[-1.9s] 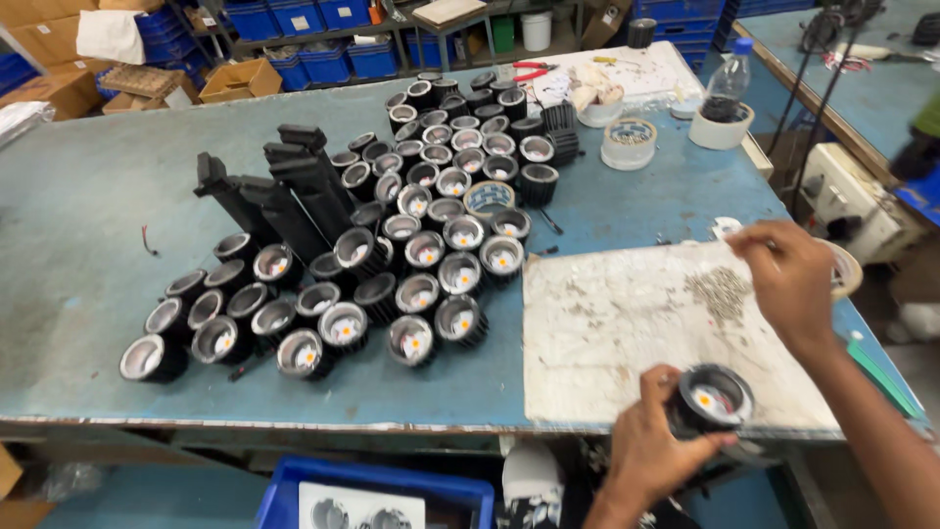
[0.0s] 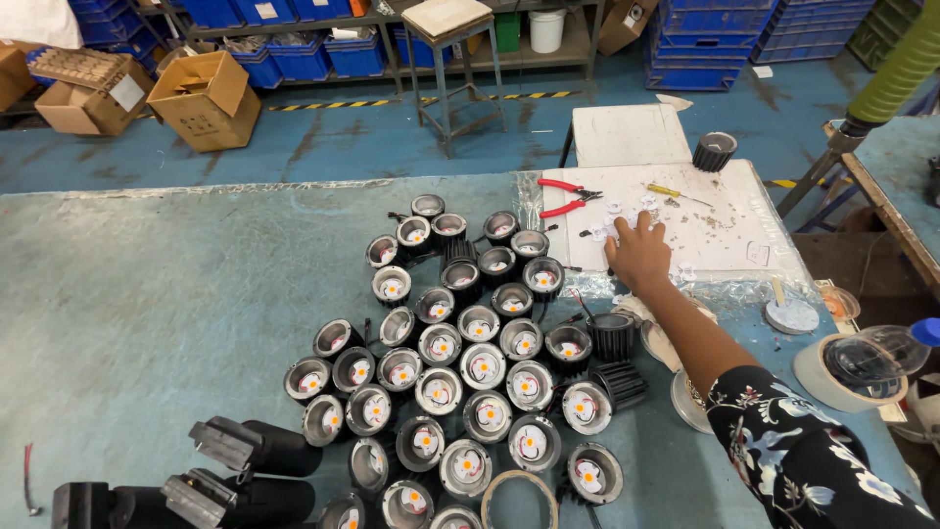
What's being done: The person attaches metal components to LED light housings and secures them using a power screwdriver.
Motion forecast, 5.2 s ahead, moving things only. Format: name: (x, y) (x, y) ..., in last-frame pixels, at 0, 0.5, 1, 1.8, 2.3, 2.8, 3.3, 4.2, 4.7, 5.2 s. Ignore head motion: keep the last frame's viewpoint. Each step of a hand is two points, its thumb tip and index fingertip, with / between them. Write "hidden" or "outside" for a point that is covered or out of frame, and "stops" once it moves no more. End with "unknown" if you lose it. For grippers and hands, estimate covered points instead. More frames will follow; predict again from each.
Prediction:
black round LED light housing: hidden hidden hidden (654, 341) (652, 389) (657, 393) (665, 402) (659, 413) stops
bunch of white plastic LED holders: (634, 216) (635, 199) (674, 172) (599, 213) (610, 209) stops
white plastic LED holder ring: hidden hidden hidden hidden hidden (609, 248) (709, 375) (661, 410) stops
right hand: (608, 242)/(618, 224) (625, 226)/(629, 209) (657, 168)/(655, 171) (564, 219)/(564, 219) (583, 291)/(575, 282) (604, 267)/(606, 263) (697, 385)/(690, 355) (665, 434)/(649, 392) stops

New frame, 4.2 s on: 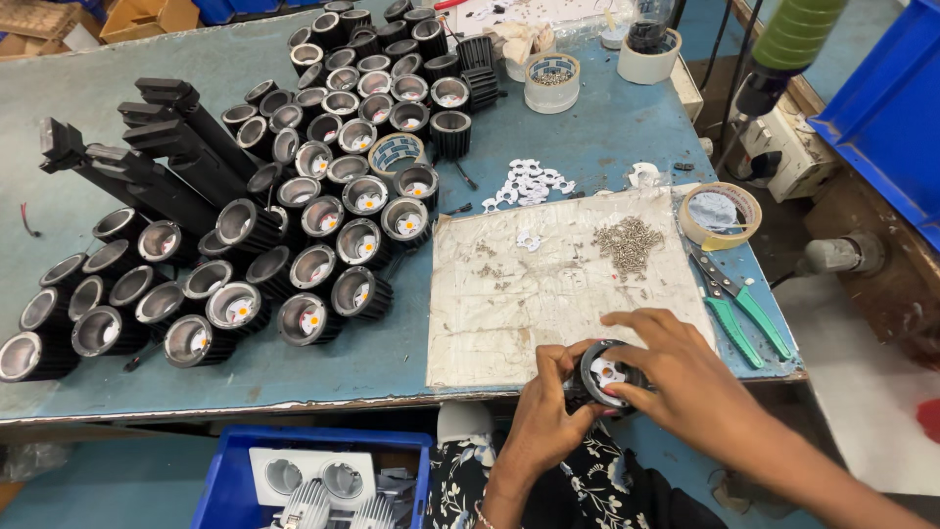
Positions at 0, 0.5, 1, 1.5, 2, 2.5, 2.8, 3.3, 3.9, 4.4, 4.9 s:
left hand: (611, 407)/(567, 364) (608, 403)/(577, 362) (608, 404)/(592, 360) (605, 403)/(598, 365) (605, 404)/(601, 362) (602, 401)/(596, 354) (595, 408)/(602, 360) (597, 409)/(590, 358) stops
right hand: (611, 397)/(598, 356) (607, 391)/(598, 350) (611, 391)/(602, 355) (607, 390)/(596, 349) (602, 379)/(605, 351) (647, 376)/(633, 356) (636, 401)/(623, 360) (638, 408)/(617, 357) (634, 402)/(619, 362) (630, 404)/(614, 361) (632, 401)/(612, 359)

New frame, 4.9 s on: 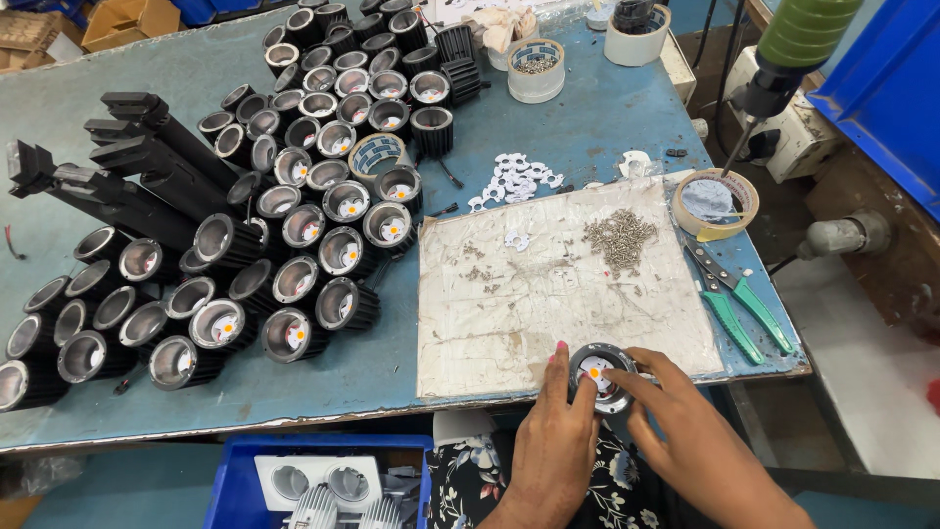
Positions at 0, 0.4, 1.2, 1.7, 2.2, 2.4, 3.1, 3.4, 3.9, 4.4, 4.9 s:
right hand: (629, 412)/(607, 368) (627, 410)/(606, 363) (627, 411)/(604, 365) (632, 411)/(602, 366) (644, 399)/(604, 365) (659, 393)/(609, 372) (652, 393)/(601, 386) (656, 396)/(602, 386) (646, 398)/(601, 373) (643, 400)/(602, 370) (641, 404)/(604, 375)

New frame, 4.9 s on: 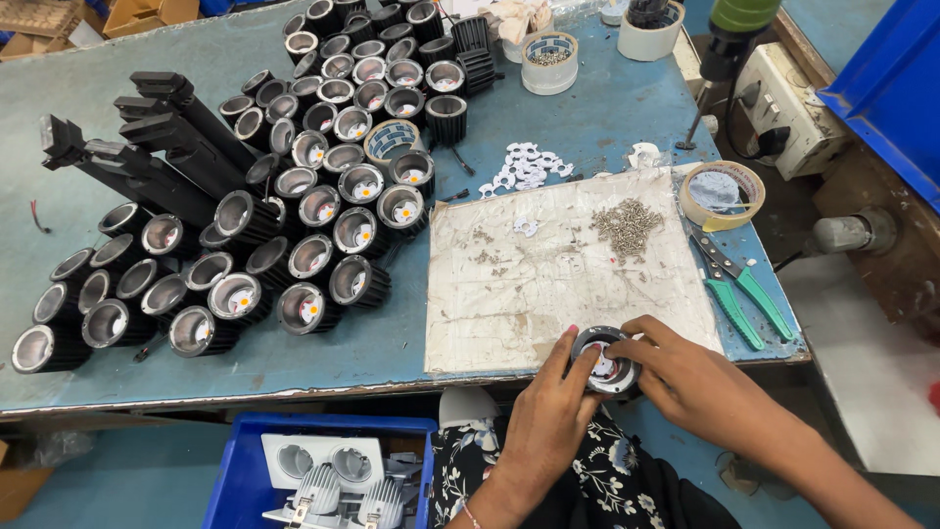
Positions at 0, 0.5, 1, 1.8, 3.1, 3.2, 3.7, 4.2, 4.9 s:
black round LED light housing: (604, 361) (605, 363) (608, 363) (609, 364) (615, 358) (615, 358) (617, 359) (623, 361) (625, 361)
white plastic LED holder ring: (599, 360) (601, 360) (604, 361) (601, 359) (609, 356) stops
left hand: (596, 399)/(592, 346) (597, 398)/(593, 355) (611, 400)/(599, 363) (605, 399)/(594, 372) (599, 387)/(604, 359) (596, 385)/(603, 357) (607, 393)/(607, 359) (618, 396)/(611, 360) (621, 395)/(607, 341)
right hand: (643, 376)/(608, 349) (651, 374)/(604, 359) (652, 368)/(616, 353) (654, 373)/(609, 349) (648, 378)/(615, 350) (650, 379)/(616, 352) (677, 372)/(619, 366) (669, 374)/(626, 369) (666, 376)/(625, 348)

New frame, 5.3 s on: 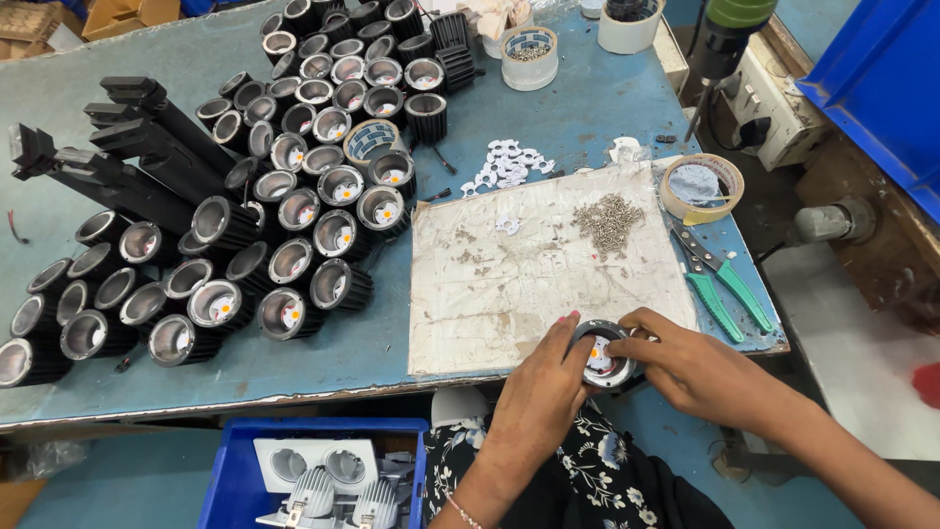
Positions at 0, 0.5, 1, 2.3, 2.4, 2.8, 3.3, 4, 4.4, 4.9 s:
left hand: (594, 390)/(590, 336) (599, 390)/(587, 341) (595, 389)/(585, 353) (590, 379)/(593, 349) (589, 376)/(594, 345) (621, 398)/(587, 351) (601, 391)/(592, 348) (581, 389)/(586, 343) (574, 395)/(582, 342) (586, 392)/(586, 340)
right hand: (652, 371)/(605, 346) (650, 372)/(605, 344) (648, 369)/(612, 354) (647, 370)/(603, 341) (645, 368)/(606, 340) (643, 381)/(615, 355) (642, 377)/(617, 351) (625, 385)/(611, 353) stops

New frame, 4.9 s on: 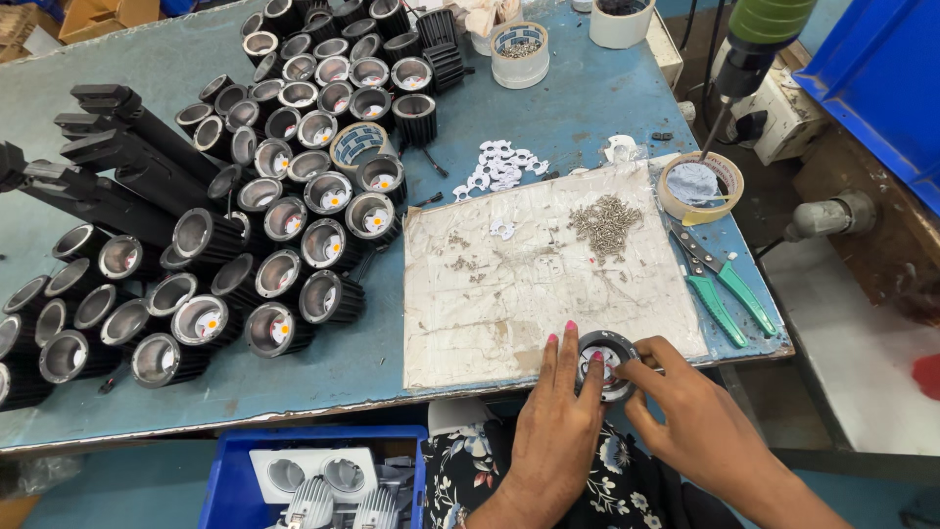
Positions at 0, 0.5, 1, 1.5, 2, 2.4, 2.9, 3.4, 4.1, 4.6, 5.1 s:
black round LED light housing: (605, 366) (605, 366) (606, 369) (606, 369) (604, 369) (606, 370) (604, 362) (585, 344) stops
white plastic LED holder ring: (599, 366) (599, 366) (598, 367) (600, 367) (598, 367) (600, 371) (599, 365) (580, 350) stops
left hand: (593, 410)/(592, 356) (601, 412)/(593, 358) (574, 403)/(588, 363) (585, 402)/(588, 360) (579, 405)/(593, 361) (582, 405)/(592, 366) (609, 405)/(594, 365) (595, 385)/(576, 351) stops
right hand: (628, 398)/(617, 367) (629, 398)/(618, 368) (640, 391)/(618, 357) (640, 392)/(613, 359) (644, 388)/(616, 358) (653, 375)/(642, 347) (633, 371)/(623, 343) (617, 331)/(600, 320) (502, 251)/(499, 244) (467, 252)/(471, 247) (468, 242)/(469, 235)

